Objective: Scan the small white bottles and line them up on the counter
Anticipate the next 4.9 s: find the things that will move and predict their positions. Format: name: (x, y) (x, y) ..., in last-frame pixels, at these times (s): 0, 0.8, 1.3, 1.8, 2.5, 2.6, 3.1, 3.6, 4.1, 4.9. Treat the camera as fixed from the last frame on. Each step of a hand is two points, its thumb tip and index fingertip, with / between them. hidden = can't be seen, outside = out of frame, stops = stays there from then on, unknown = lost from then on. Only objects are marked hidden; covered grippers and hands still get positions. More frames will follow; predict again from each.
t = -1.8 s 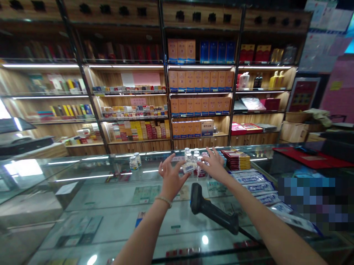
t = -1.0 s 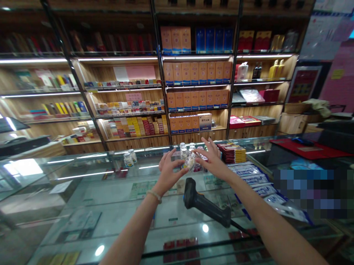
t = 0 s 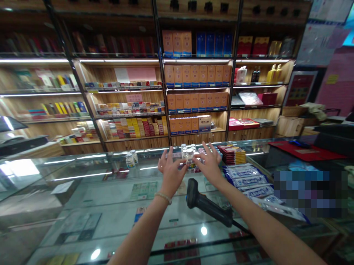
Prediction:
small white bottle: (189, 157) (158, 158) (127, 175) (120, 183) (125, 173) (125, 173) (127, 169) stops
left hand: (186, 164)/(186, 163) (154, 165)/(153, 165) (122, 181)/(121, 183) (116, 190)/(115, 190) (121, 179)/(121, 179) (121, 178)/(122, 177) (123, 175)/(124, 175) (121, 178)/(118, 174) (122, 179)/(121, 175) (122, 180)/(122, 174)
right hand: (193, 157)/(193, 158) (160, 157)/(162, 158) (129, 176)/(131, 175) (123, 185)/(124, 184) (128, 175)/(128, 175) (128, 174)/(128, 173) (130, 171)/(130, 171) (129, 174)/(130, 172) (129, 176)/(129, 173) (131, 177)/(130, 170)

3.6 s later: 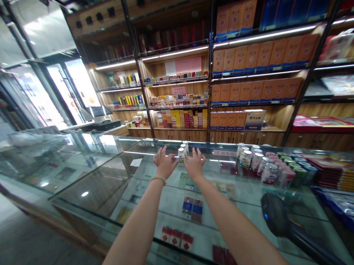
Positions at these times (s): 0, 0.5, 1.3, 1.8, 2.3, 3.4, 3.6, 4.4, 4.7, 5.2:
left hand: (178, 162)/(175, 158) (178, 163)/(177, 159) (178, 163)/(177, 158) (179, 162)/(171, 147) (177, 154)/(171, 144) (207, 144)/(202, 135) (216, 143)/(210, 135) (239, 152)/(233, 142) (241, 158)/(234, 148) (242, 162)/(240, 158)
right hand: (185, 160)/(185, 157) (185, 162)/(184, 158) (186, 163)/(185, 156) (183, 158)/(187, 147) (183, 153)/(188, 143) (239, 143)/(240, 131) (255, 141)/(256, 131) (254, 145)/(251, 140) (249, 150)/(246, 145) (248, 153)/(247, 151)

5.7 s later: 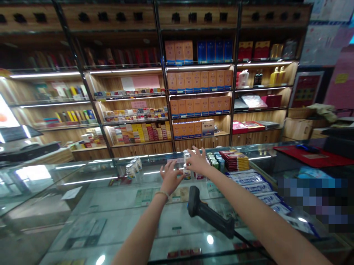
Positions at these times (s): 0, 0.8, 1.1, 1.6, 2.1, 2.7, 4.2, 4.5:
left hand: (184, 176)/(184, 176) (185, 177)/(185, 178) (184, 175)/(184, 175) (184, 171)/(184, 168) (186, 172)/(181, 167) (187, 177)/(185, 169) stops
right hand: (186, 168)/(187, 166) (188, 170)/(189, 167) (187, 166)/(188, 164) (188, 159)/(187, 158) (190, 154)/(191, 154) (202, 166)/(202, 163) (202, 173)/(201, 167) (200, 173)/(200, 160)

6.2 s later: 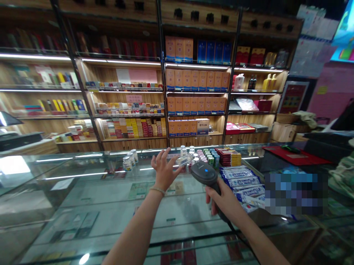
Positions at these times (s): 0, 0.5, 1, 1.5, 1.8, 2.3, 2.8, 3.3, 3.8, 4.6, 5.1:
small white bottle: (184, 160) (183, 161) (184, 160) (183, 161) (184, 161) (183, 161) (183, 160) (186, 162) (193, 161) stops
black handheld barcode scanner: (213, 187) (212, 189) (202, 191) (198, 195) (198, 198) (198, 200) (203, 203) stops
left hand: (182, 166)/(178, 159) (182, 166)/(178, 159) (182, 166)/(178, 158) (182, 166)/(178, 158) (182, 166)/(178, 159) (182, 166)/(178, 158) (182, 165)/(178, 157) (184, 166)/(181, 159) (189, 168)/(186, 158) (189, 167)/(184, 162) (189, 165)/(188, 162)
right hand: (204, 187)/(203, 182) (200, 189)/(201, 181) (202, 194)/(201, 185) (196, 200)/(199, 188) (193, 205)/(198, 192) (190, 209)/(195, 193) (196, 165)/(199, 157) (192, 159)/(196, 158) (197, 160)/(198, 155) (195, 160)/(195, 160) (196, 159)/(195, 158)

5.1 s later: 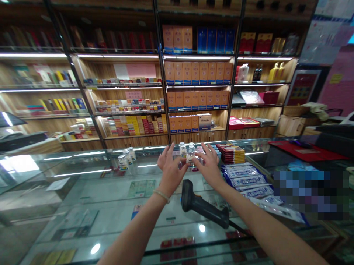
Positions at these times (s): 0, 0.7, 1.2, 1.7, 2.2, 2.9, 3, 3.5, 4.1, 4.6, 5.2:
small white bottle: (190, 160) (179, 149) (138, 159) (114, 175) (110, 188) (114, 178) (115, 176) (117, 172) (117, 171) stops
left hand: (186, 164)/(185, 161) (174, 155)/(174, 154) (132, 165)/(131, 165) (108, 183)/(107, 182) (104, 195)/(102, 195) (108, 184)/(108, 184) (109, 182)/(109, 182) (112, 178)/(113, 178) (114, 180)/(113, 174) (114, 180)/(104, 165) (104, 165)/(100, 155)
right hand: (194, 158)/(193, 156) (181, 149)/(182, 149) (140, 159)/(142, 160) (115, 177)/(117, 176) (113, 188)/(113, 188) (117, 181)/(118, 181) (117, 180)/(119, 180) (120, 175)/(121, 176) (120, 175)/(124, 172) (118, 176)/(128, 161) (125, 161)/(131, 149)

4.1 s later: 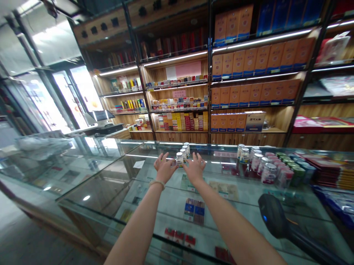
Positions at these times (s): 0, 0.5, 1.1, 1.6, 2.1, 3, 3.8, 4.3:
left hand: (177, 166)/(175, 161) (178, 166)/(170, 152) (174, 152)/(170, 142) (195, 146)/(192, 137) (224, 147)/(219, 138) (237, 144)/(233, 137) (241, 156)/(239, 151) (240, 156)/(239, 155)
right hand: (183, 163)/(185, 161) (181, 164)/(188, 151) (191, 151)/(194, 141) (216, 147)/(216, 138) (255, 150)/(252, 141) (251, 141)/(248, 136) (248, 145)/(244, 144) (245, 149)/(244, 148)

